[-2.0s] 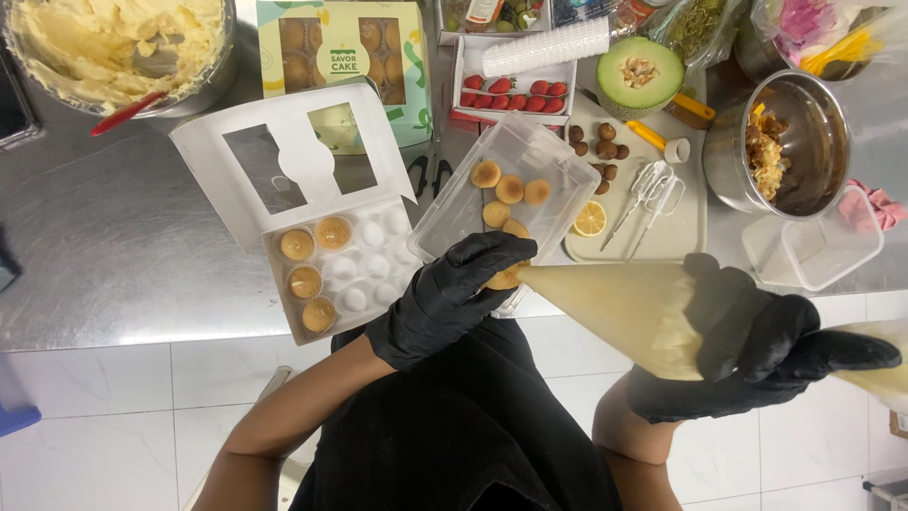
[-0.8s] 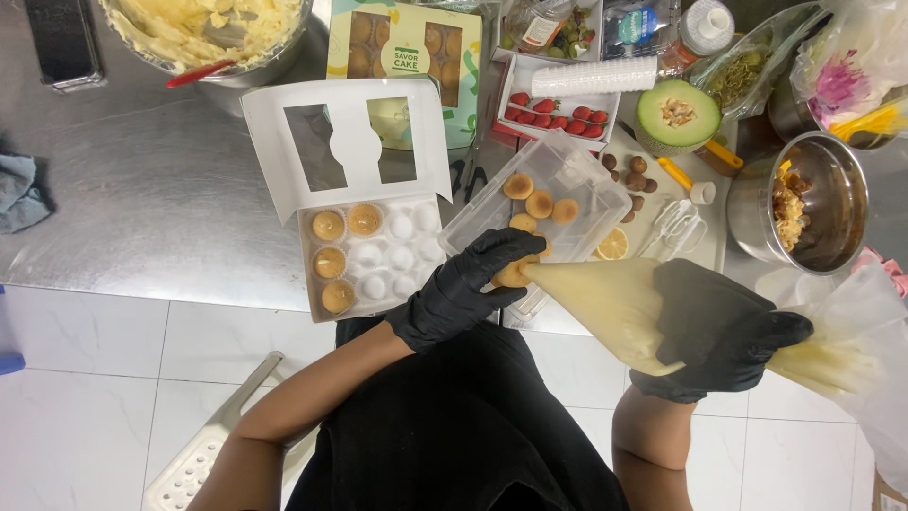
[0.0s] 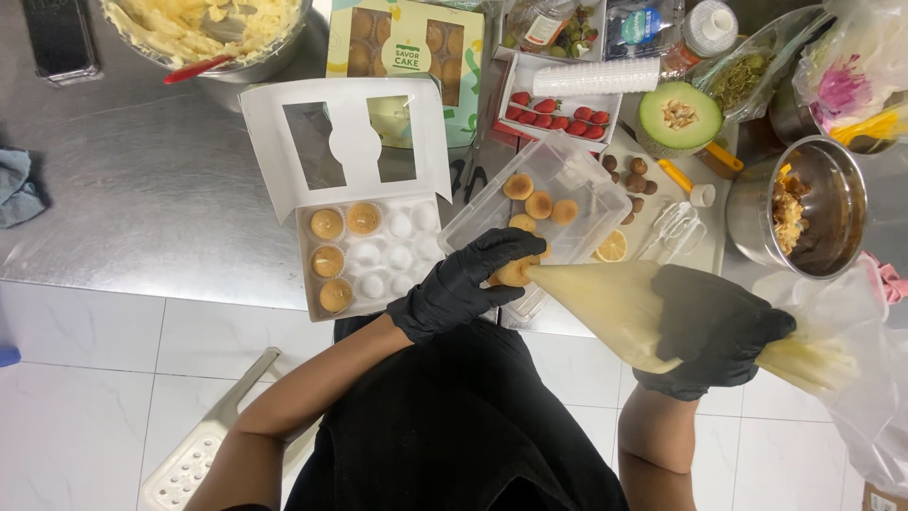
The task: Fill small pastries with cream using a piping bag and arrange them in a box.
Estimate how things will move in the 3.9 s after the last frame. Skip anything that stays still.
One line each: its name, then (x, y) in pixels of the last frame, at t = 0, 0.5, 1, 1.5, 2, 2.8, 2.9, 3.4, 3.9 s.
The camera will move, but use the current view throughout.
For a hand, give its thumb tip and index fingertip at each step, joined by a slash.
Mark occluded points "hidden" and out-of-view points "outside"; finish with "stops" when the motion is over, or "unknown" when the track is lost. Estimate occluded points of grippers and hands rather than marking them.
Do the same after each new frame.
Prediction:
cream-filled piping bag: (645, 312) (652, 291) (738, 295) (669, 273) (668, 279) (691, 275) (720, 275) (701, 328) (728, 332)
small round golden pastry: (515, 271) (515, 270) (390, 197) (356, 244) (359, 249) (374, 250) stops
small round golden pastry: (539, 206) (539, 206) (539, 206) (539, 206) (539, 206) (539, 206) (539, 206) (544, 208) (567, 266)
left hand: (519, 295)/(538, 245) (519, 301)/(534, 250) (424, 236)/(409, 178) (381, 258)/(360, 229) (378, 267)/(363, 233) (373, 268)/(367, 230) (378, 262)/(374, 228) (529, 195)/(531, 178) (554, 301)/(580, 246)
right hand: (704, 325)/(757, 322) (760, 314)/(776, 269) (679, 274)/(694, 264) (626, 266)/(661, 254) (625, 269)/(659, 261) (649, 271)/(670, 268) (667, 267)/(685, 268) (777, 330)/(750, 303) (823, 374)/(807, 346)

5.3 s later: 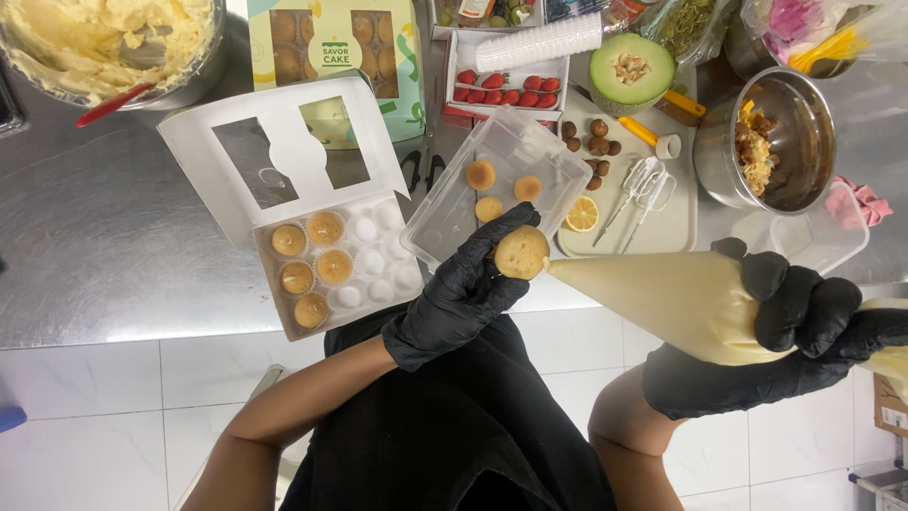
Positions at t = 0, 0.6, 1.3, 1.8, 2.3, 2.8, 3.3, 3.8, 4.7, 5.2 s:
cream-filled piping bag: (698, 304) (674, 292) (677, 288) (664, 246) (626, 211) (623, 206) (626, 234) (636, 233) (671, 225) (684, 248)
small round golden pastry: (521, 251) (526, 249) (526, 236) (519, 217) (507, 202) (506, 226) (510, 236) (509, 225) (515, 238) (364, 230)
left hand: (525, 284)/(525, 211) (535, 278)/(529, 213) (536, 267)/(523, 193) (531, 244)/(517, 172) (514, 233)/(501, 167) (517, 254)/(509, 193) (522, 267)/(517, 203) (520, 257)/(512, 188) (521, 269)/(529, 214) (399, 255)/(392, 197)
right hand: (874, 336)/(813, 344) (771, 313)/(851, 322) (774, 313)/(848, 314) (750, 207)/(845, 222) (742, 184)/(742, 144) (692, 176)/(656, 154) (740, 239)/(747, 193) (755, 243)/(768, 200) (801, 209)/(739, 220) (714, 238)/(727, 224)

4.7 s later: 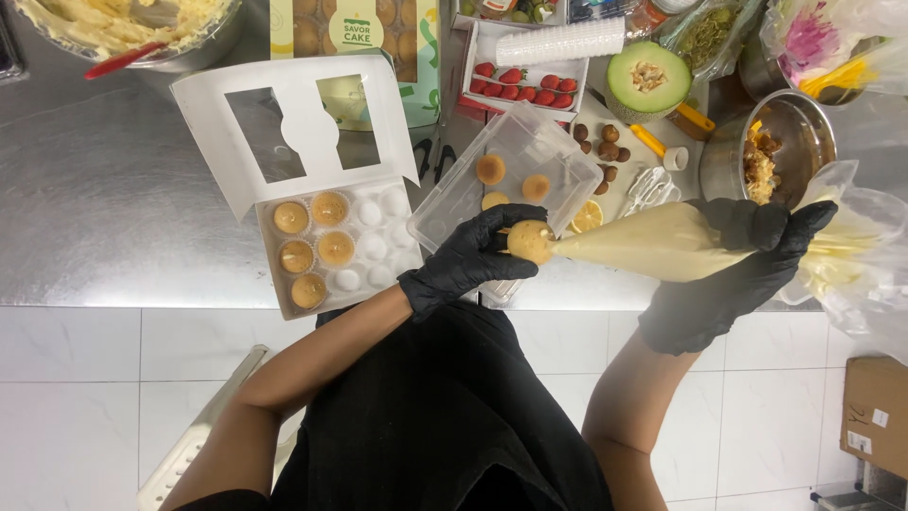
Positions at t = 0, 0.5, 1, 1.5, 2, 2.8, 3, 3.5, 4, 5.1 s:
cream-filled piping bag: (678, 240) (687, 264) (668, 252) (674, 258) (670, 259) (728, 257) (790, 283) (704, 308) (716, 315) (671, 360)
small round golden pastry: (529, 241) (373, 223) (336, 284) (348, 278) (345, 282) (346, 292) stops
small round golden pastry: (491, 169) (491, 169) (491, 169) (491, 169) (491, 169) (491, 169) (491, 169) (508, 208) (537, 276) (533, 306)
left hand: (528, 273)/(539, 219) (408, 250)/(406, 191) (356, 298)/(355, 263) (356, 262)/(353, 261) (357, 295)/(352, 271) (338, 292)/(339, 264) (373, 285)/(372, 254) (501, 183)/(508, 172) (511, 270)/(560, 250) (526, 343)/(552, 272)
right hand: (807, 234)/(747, 240) (717, 256)/(730, 244) (691, 239)/(703, 237) (696, 249)/(712, 240) (693, 252)/(705, 247) (720, 265)/(742, 247) (707, 245)/(758, 241) (697, 276)/(778, 284) (817, 335)/(794, 323) outside/(907, 350)

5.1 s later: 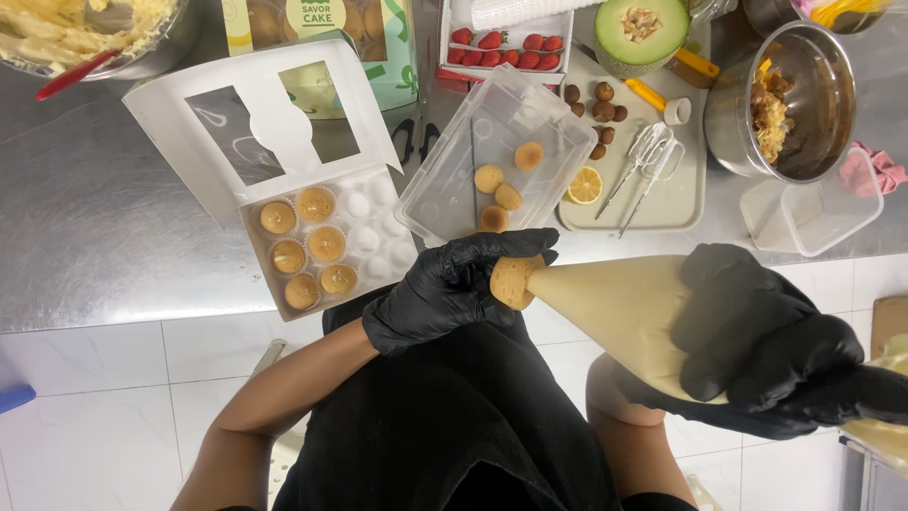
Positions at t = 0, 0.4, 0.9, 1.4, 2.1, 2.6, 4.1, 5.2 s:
cream-filled piping bag: (674, 324) (673, 326) (650, 277) (639, 246) (565, 167) (582, 179) (616, 190) (624, 207)
small round golden pastry: (516, 280) (512, 265) (505, 240) (495, 234) (479, 215) (480, 217) (486, 229) (357, 203)
left hand: (516, 318)/(540, 242) (512, 300)/(531, 224) (507, 276)/(521, 192) (492, 259)/(507, 185) (490, 235)/(480, 186) (494, 248)/(485, 189) (488, 254)/(495, 196) (373, 221)/(357, 187)
right hand: outside (758, 234)/(733, 237) (769, 208)/(746, 200) (775, 69)/(742, 43) (635, 113)/(606, 114) (701, 128)/(663, 144) (769, 151)/(707, 189) (625, 181)/(640, 176)

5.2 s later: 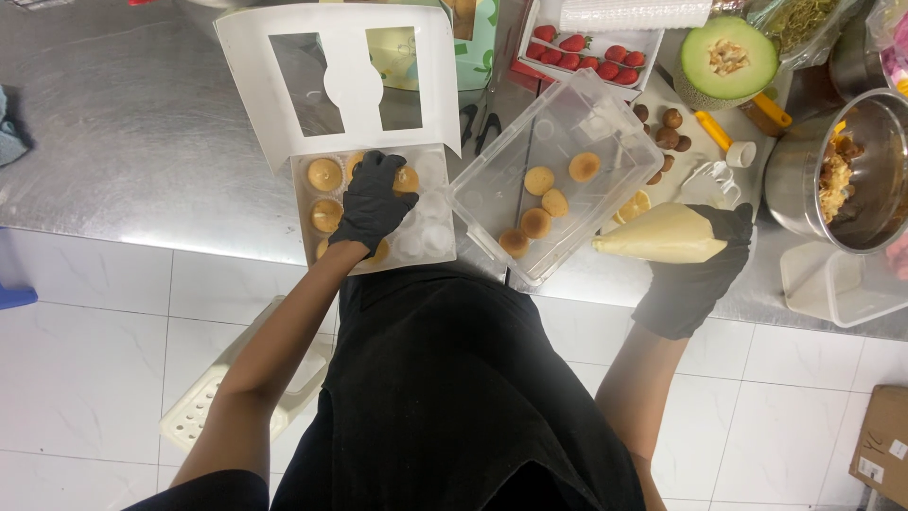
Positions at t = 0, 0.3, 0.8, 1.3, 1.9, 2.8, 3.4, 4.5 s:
cream-filled piping bag: (674, 234) (673, 239) (677, 247) (775, 289) (745, 304) (711, 355) (687, 346) (728, 330)
small round golden pastry: (535, 223) (535, 223) (535, 223) (535, 223) (576, 232) (576, 308) stops
left hand: (412, 200)/(403, 163) (416, 197)/(400, 157) (410, 185)/(403, 159) (502, 192)/(512, 165) (567, 220)/(590, 224) (558, 307)/(608, 284) (558, 305)/(605, 283) (550, 311)/(599, 280)
right hand: (682, 208)/(697, 206) (682, 217)/(706, 210) (703, 225)/(709, 219) (831, 310)/(877, 282) (787, 287)/(838, 285) (904, 433)/(808, 424) (848, 392)/(801, 340) (897, 392)/(803, 374)

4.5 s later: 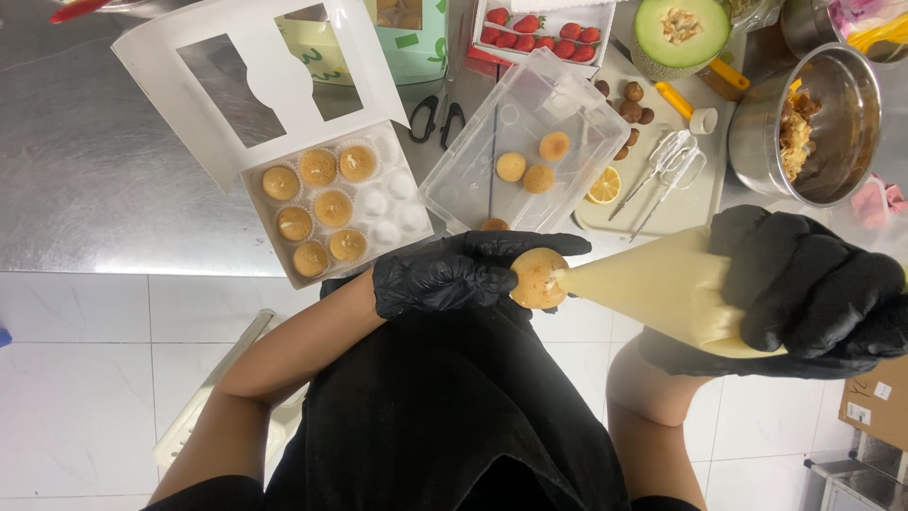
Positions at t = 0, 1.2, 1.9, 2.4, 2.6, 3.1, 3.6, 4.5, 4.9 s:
cream-filled piping bag: (695, 287) (694, 241) (691, 243) (685, 243) stops
small round golden pastry: (539, 278) (371, 200) (374, 197) stops
left hand: (510, 286)/(563, 250) (380, 221)/(376, 177) (375, 215)/(367, 172) (370, 213)/(365, 169) (369, 211)/(364, 168) (365, 208)/(361, 161) (371, 209)/(364, 159) (361, 207)/(367, 156) (358, 203)/(365, 153)
right hand: (863, 331)/(771, 323) (809, 236)/(766, 253) (808, 240)/(774, 249) (801, 236)/(758, 255) (799, 236)/(783, 235) (806, 228)/(764, 263) (807, 219)/(768, 256) (803, 224)/(765, 259) (793, 234)/(756, 260)

